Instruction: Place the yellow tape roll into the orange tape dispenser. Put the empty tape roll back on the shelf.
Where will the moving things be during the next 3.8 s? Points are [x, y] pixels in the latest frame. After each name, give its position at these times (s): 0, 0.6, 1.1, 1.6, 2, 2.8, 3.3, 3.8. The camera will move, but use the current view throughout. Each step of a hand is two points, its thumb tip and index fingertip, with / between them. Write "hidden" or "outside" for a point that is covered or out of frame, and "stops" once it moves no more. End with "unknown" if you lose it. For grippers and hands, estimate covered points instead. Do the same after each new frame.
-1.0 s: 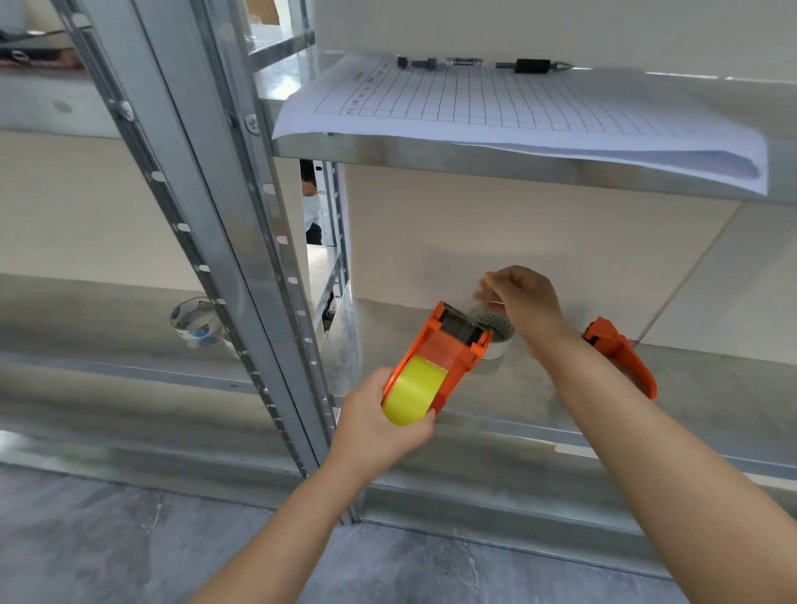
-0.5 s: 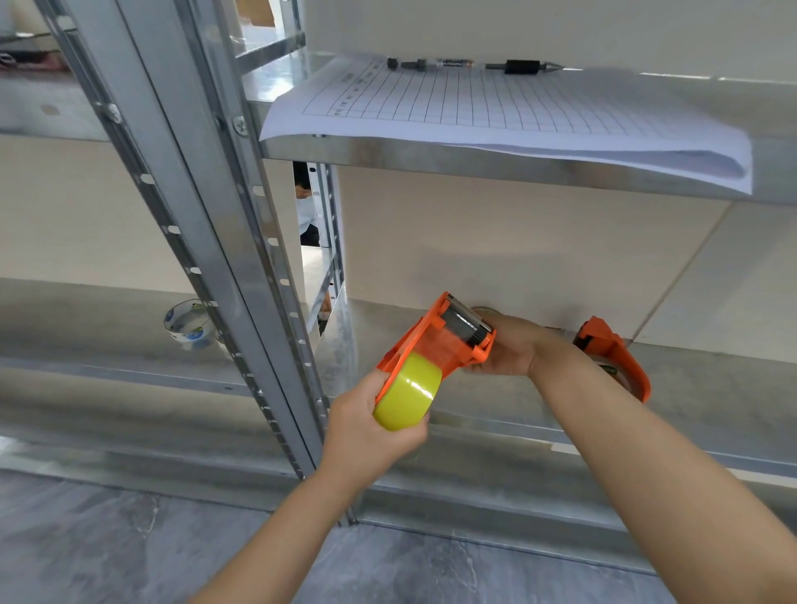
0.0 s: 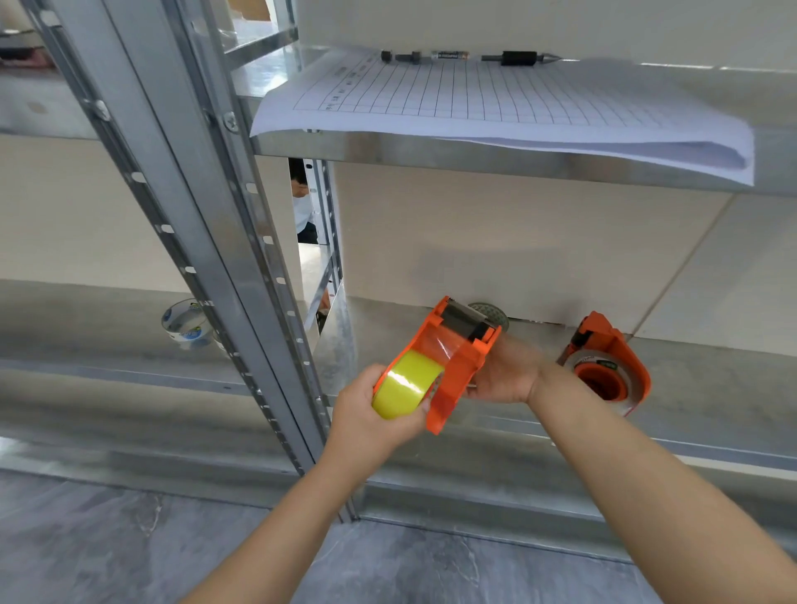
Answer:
orange tape dispenser: [451, 351] [425, 336] [422, 340] [425, 344] [413, 339] [413, 339] [413, 339] hidden
yellow tape roll: [406, 385] [407, 369] [413, 368] [414, 382] [403, 355] [403, 355] [403, 355] hidden
empty tape roll: [489, 319] [489, 319] [489, 319] [489, 319] [495, 314] [653, 321] outside outside
left hand: [431, 407]/[413, 391] [399, 349]/[410, 349] [391, 346]/[396, 356] [422, 322]/[413, 306] [487, 329]/[460, 312] [616, 341]/[610, 312] outside outside
right hand: [455, 327]/[444, 344] [442, 360]/[430, 364] [437, 344]/[435, 347] [481, 338]/[496, 335] [492, 343]/[509, 318] [615, 346]/[640, 326] outside outside

